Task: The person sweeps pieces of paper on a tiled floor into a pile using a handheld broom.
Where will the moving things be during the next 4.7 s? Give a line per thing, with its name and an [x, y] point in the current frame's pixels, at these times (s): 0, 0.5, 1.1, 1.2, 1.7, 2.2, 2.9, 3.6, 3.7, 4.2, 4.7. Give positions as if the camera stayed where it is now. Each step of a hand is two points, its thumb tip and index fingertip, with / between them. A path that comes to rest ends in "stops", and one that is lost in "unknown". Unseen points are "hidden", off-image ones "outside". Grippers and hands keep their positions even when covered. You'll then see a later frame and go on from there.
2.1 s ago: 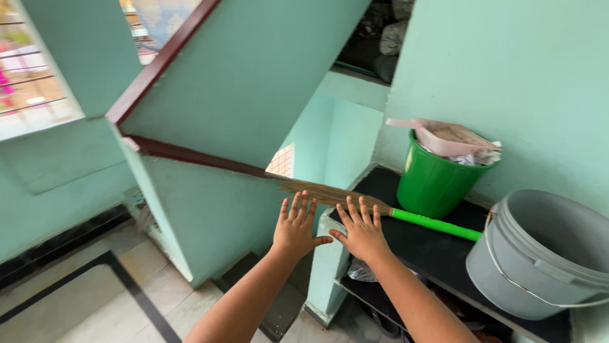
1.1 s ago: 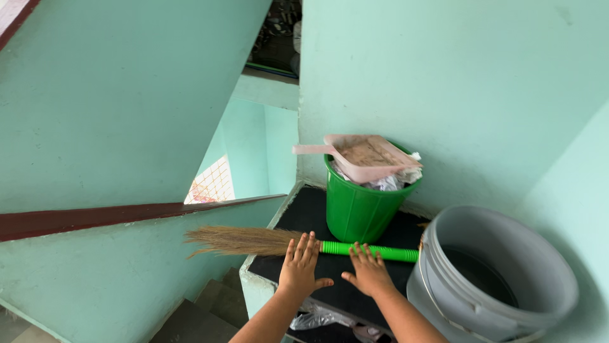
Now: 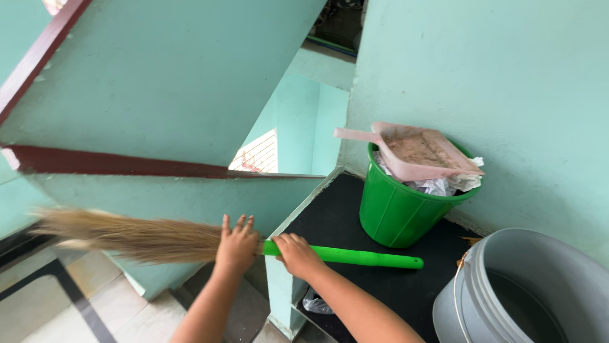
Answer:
grass broom with green handle: [265, 248] [164, 270] outside outside outside outside hidden hidden hidden hidden hidden
left hand: [252, 252]/[254, 234] [204, 266]/[205, 230] [73, 339]/[20, 320] outside outside outside unknown
right hand: [277, 258]/[274, 239] [234, 268]/[239, 256] outside/[176, 329] outside outside outside outside unknown

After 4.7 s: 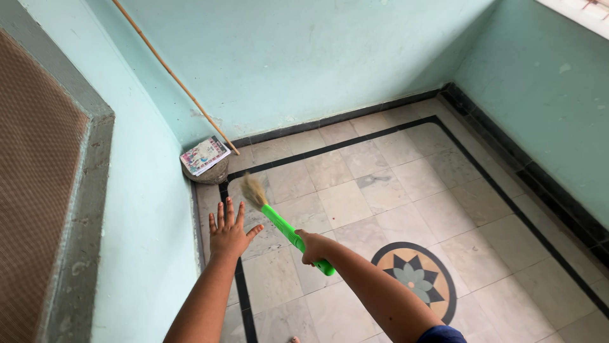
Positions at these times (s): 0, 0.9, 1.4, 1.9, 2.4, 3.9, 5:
grass broom with green handle: [267, 211] [292, 188] [256, 186] [277, 167] [234, 188] [297, 151] [288, 163]
left hand: [263, 227]/[242, 201] [270, 199]/[254, 178] [263, 184]/[247, 169] [244, 170]/[231, 156] [231, 170]/[223, 154] [258, 169]/[249, 158] [296, 158]/[284, 143]
right hand: [309, 261]/[297, 230] [321, 219]/[319, 212] [298, 212]/[289, 202] [294, 205]/[294, 199] [272, 212]/[269, 207] [310, 180]/[313, 176] [324, 194]/[323, 186]

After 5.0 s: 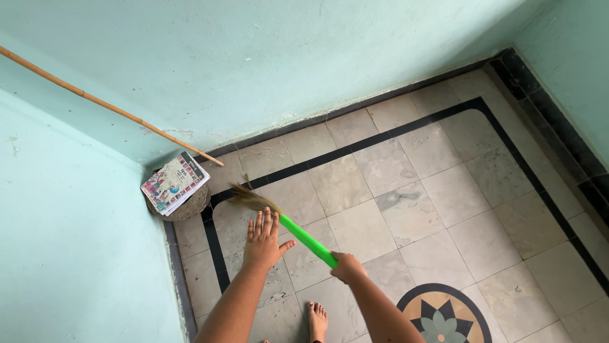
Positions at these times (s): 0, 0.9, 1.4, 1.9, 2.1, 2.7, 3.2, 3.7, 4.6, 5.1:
grass broom with green handle: [283, 219] [339, 198] [307, 157] [405, 160] [384, 144] [425, 145] [393, 156] [433, 139] [381, 126] [443, 123]
left hand: [295, 243]/[275, 213] [302, 220]/[285, 188] [310, 189]/[300, 159] [323, 191]/[313, 167] [343, 180]/[331, 158] [370, 172]/[359, 145] [378, 166]/[363, 141] [392, 165]/[379, 138] [366, 141]/[350, 118] [368, 140]/[348, 121]
right hand: [336, 273]/[333, 253] [354, 252]/[357, 245] [346, 217]/[348, 201] [394, 196]/[399, 203] [392, 207]/[400, 196] [427, 179]/[428, 179] [425, 211]/[427, 194] [445, 203]/[453, 187] [421, 179]/[421, 164] [458, 164]/[458, 166]

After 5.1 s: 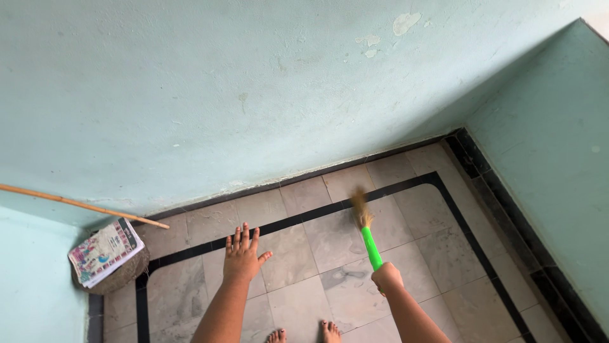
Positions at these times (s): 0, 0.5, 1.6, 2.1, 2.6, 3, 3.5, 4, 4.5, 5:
grass broom with green handle: [366, 232] [293, 233] [289, 240] [211, 268] [302, 241] [246, 245] [329, 216] [283, 251] [269, 259] [278, 301]
left hand: [272, 253]/[257, 228] [280, 253]/[256, 230] [214, 294]/[190, 272] [202, 294]/[173, 273] [195, 302]/[168, 282] [234, 281]/[209, 258] [253, 268]/[229, 247] [245, 279]/[221, 259] [220, 326]/[194, 303] outside/[161, 332]
right hand: [376, 280]/[377, 281] [341, 275]/[339, 257] [318, 279]/[325, 274] [271, 292]/[267, 280] [321, 279]/[325, 279] [305, 276]/[300, 262] [356, 256]/[358, 250] [332, 279]/[328, 266] [315, 306]/[315, 289] [318, 337]/[320, 324]

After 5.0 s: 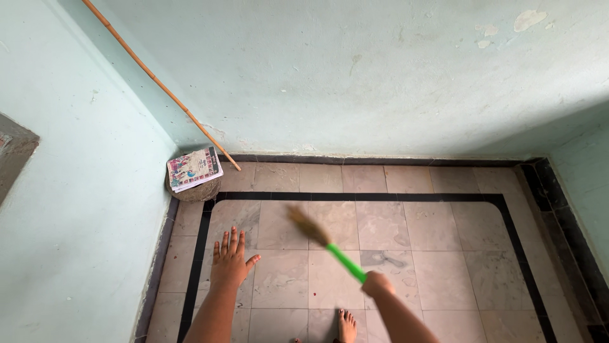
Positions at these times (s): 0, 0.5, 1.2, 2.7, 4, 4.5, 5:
grass broom with green handle: [332, 248] [281, 235] [353, 201] [280, 224] [301, 223] [384, 222] [334, 245]
left hand: [260, 256]/[243, 231] [265, 252]/[247, 227] [280, 241]/[259, 219] [193, 267]/[173, 244] [298, 237]/[279, 211] [309, 242]/[289, 217] [314, 237]/[302, 209]
right hand: [363, 287]/[366, 279] [334, 279]/[332, 261] [372, 239]/[375, 236] [300, 265]/[307, 265] [357, 268]/[357, 254] [401, 269]/[407, 272] [378, 288]/[378, 276]

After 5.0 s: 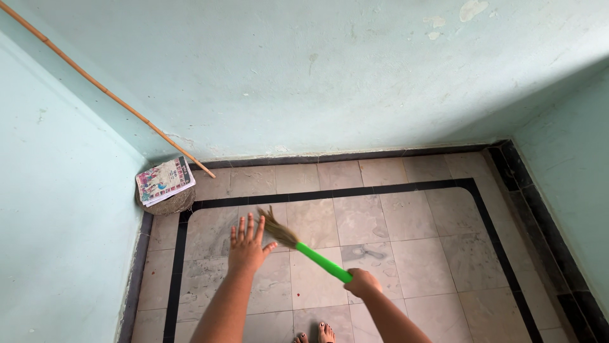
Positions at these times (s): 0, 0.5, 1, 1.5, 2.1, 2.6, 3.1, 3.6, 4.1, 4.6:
grass broom with green handle: [302, 248] [338, 210] [348, 229] [379, 189] [414, 198] [366, 217] [389, 203] [360, 234] [344, 213] [409, 207]
left hand: [276, 243]/[263, 216] [282, 244]/[269, 218] [312, 238]/[296, 213] [359, 227]/[344, 202] [355, 220]/[337, 198] [364, 216]/[349, 190] [339, 241]/[322, 217] [317, 255]/[299, 231] [331, 257]/[314, 232] [350, 241]/[328, 221]
right hand: [347, 287]/[347, 274] [360, 270]/[366, 254] [386, 273]/[387, 260] [418, 242]/[420, 226] [434, 238]/[438, 230] [421, 252]/[413, 243] [404, 264]/[408, 268] [388, 282]/[391, 280] [387, 264]/[381, 251] [424, 256]/[425, 253]

